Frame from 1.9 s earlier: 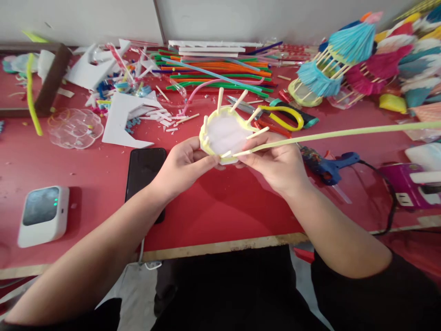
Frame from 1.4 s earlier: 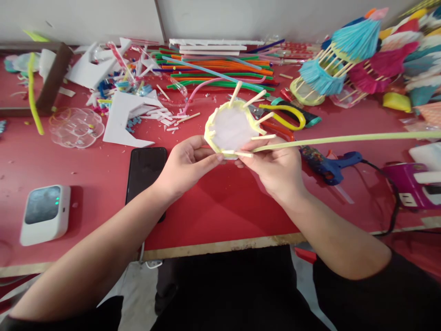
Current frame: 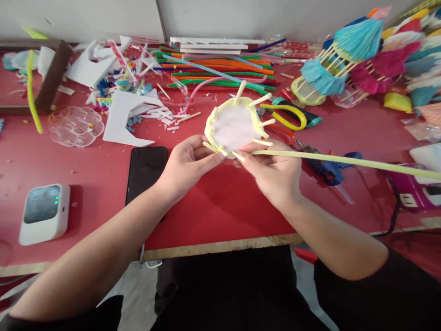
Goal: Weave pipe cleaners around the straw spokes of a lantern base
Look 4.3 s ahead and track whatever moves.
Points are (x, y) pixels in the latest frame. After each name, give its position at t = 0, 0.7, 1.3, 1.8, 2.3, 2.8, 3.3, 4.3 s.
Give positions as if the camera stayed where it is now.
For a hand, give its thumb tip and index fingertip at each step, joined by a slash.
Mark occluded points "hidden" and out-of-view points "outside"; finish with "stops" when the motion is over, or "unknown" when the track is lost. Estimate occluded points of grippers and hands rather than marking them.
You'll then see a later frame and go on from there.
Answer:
white lantern base with straw spokes: (233, 128) (231, 127) (231, 128) (231, 128) (223, 122) (222, 121) (226, 126) (214, 112)
pale yellow pipe cleaner: (345, 160) (344, 159) (344, 158) (345, 156) (334, 138) (321, 213) (245, 211) (273, 184)
left hand: (234, 157)/(224, 146) (237, 157)/(226, 144) (234, 154)/(225, 148) (231, 153)/(224, 154) (220, 148)/(218, 147) (216, 152)/(216, 149) (224, 151)/(223, 150) (208, 141)/(206, 143)
right hand: (235, 152)/(242, 154) (234, 153)/(239, 153) (233, 153)/(240, 153) (233, 153)/(241, 153) (246, 145)/(253, 143) (250, 160)/(248, 151) (237, 171)/(226, 162) (241, 159)/(224, 159)

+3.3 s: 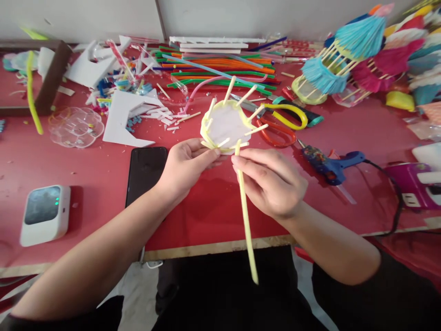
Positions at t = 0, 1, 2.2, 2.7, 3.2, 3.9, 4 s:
white lantern base with straw spokes: (226, 126) (213, 112) (236, 118) (241, 119) (230, 123) (234, 126) (235, 126)
pale yellow pipe cleaner: (245, 211) (274, 184) (252, 200) (251, 204) (257, 190) (263, 206) (269, 211)
left hand: (224, 152)/(223, 150) (208, 141)/(206, 143) (227, 155)/(223, 151) (232, 159)/(223, 153) (229, 151)/(222, 149) stops
right hand: (237, 171)/(226, 162) (241, 159)/(224, 160) (233, 152)/(240, 162) (231, 153)/(246, 163) (235, 153)/(243, 158) (244, 157)/(234, 155) (244, 157)/(233, 155)

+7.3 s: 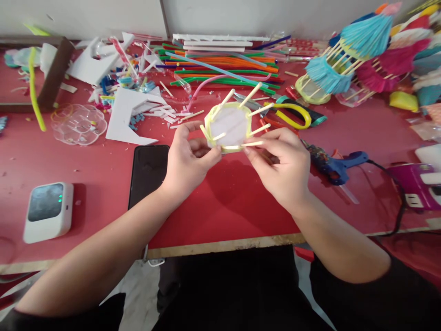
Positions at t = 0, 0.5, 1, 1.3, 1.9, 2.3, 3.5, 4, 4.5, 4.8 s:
white lantern base with straw spokes: (229, 126) (231, 126) (228, 126) (227, 125) (222, 118) (212, 113) (219, 118) (220, 124) (224, 117) (225, 121)
pale yellow pipe cleaner: (265, 157) (263, 160) (260, 164) (257, 166) (249, 166) (246, 162) (231, 156) (227, 152) (230, 163) (238, 163)
left hand: (225, 150)/(203, 129) (221, 145)/(207, 129) (235, 156)/(226, 139) (237, 156)/(229, 145) (231, 150)/(221, 138) (221, 144)/(211, 132) (226, 149)/(217, 141) (231, 149)/(223, 140) (235, 149)/(224, 143) (241, 153)/(227, 144)
right hand: (248, 149)/(243, 147) (248, 151)/(239, 150) (242, 155)/(234, 153) (241, 156)/(233, 154) (240, 160)/(232, 150) (240, 161)/(237, 163) (242, 168)/(228, 165) (240, 160)/(228, 159) (225, 170)/(225, 169) (233, 156)/(235, 166)

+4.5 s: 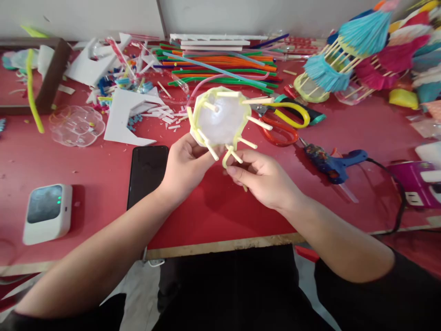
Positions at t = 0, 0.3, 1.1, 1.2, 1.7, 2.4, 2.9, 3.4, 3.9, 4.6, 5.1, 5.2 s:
white lantern base with straw spokes: (220, 118) (221, 122) (227, 124) (226, 124) (232, 125) (231, 128) (226, 126) (226, 128) (227, 129) (228, 133) (225, 128) (226, 128)
pale yellow pipe cleaner: (227, 164) (236, 164) (244, 169) (246, 170) (246, 162) (245, 161) (234, 154) (234, 154) (233, 158) (232, 162) (245, 163) (257, 166)
left hand: (233, 150)/(222, 143) (238, 153)/(224, 145) (246, 159)/(226, 151) (247, 160)/(227, 149) (248, 163)/(231, 149) (245, 166)/(226, 154) (237, 151)/(227, 152) (236, 152)/(227, 152) (237, 155)/(225, 147) (237, 156)/(226, 153) (234, 152)/(223, 144) (234, 153)/(223, 144)
right hand: (222, 170)/(223, 169) (230, 157)/(233, 166) (234, 156)/(246, 169) (236, 155)/(250, 169) (235, 159)/(252, 176) (238, 155)/(253, 177) (239, 163)/(227, 161) (248, 164)/(230, 158) (239, 165)/(229, 162) (245, 163)/(231, 165) (242, 162)/(232, 159) (241, 162)/(235, 158)

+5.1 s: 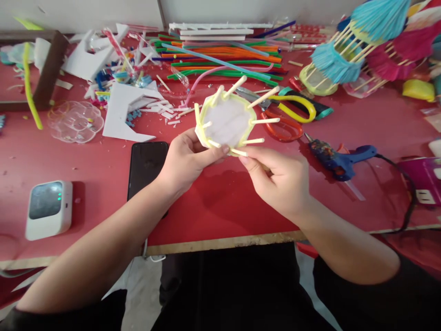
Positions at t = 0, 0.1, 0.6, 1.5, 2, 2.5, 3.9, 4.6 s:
white lantern base with straw spokes: (226, 122) (227, 123) (227, 125) (233, 123) (219, 112) (225, 116) (238, 123) (236, 119)
pale yellow pipe cleaner: (247, 159) (259, 162) (263, 152) (257, 148) (239, 151) (242, 162) (257, 181) (254, 174)
left hand: (235, 148)/(224, 140) (235, 149)/(224, 140) (236, 151)/(226, 145) (240, 157)/(232, 146) (231, 145)/(222, 138) (235, 149)/(226, 141) (244, 160)/(236, 153) (243, 157)/(235, 148)
right hand: (244, 158)/(233, 155) (242, 158)/(236, 154) (245, 152)/(247, 145) (245, 153)/(238, 144) (243, 159)/(239, 156) (243, 155)/(243, 151) (259, 148)/(261, 144) (260, 147)/(258, 143)

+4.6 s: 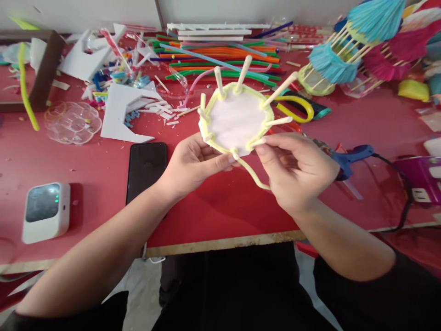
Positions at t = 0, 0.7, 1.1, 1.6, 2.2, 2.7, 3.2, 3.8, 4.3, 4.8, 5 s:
white lantern base with straw spokes: (235, 120) (238, 129) (237, 130) (238, 130) (238, 124) (243, 127) (244, 122) (243, 128) (241, 125) (241, 128) (238, 130)
pale yellow pipe cleaner: (253, 175) (253, 183) (251, 181) (250, 179) (249, 179) (250, 181) (246, 174) (246, 192) (243, 184) stops
left hand: (242, 158)/(234, 149) (243, 163)/(237, 157) (245, 164)/(237, 157) (252, 169)/(241, 156) (243, 165)/(236, 155) (254, 177)/(237, 154) (254, 167)/(235, 149) (240, 161)/(234, 150) (240, 159)/(233, 146) (238, 158)/(233, 151) (238, 158)/(234, 151)
right hand: (258, 148)/(256, 144) (245, 157)/(244, 157) (242, 161)/(242, 161) (241, 157)/(246, 160) (245, 160)/(244, 159) (249, 159)/(251, 159) (245, 163)/(243, 161) (247, 163)/(236, 151) (245, 156)/(243, 155) (249, 153)/(244, 157) (254, 150)/(247, 154)

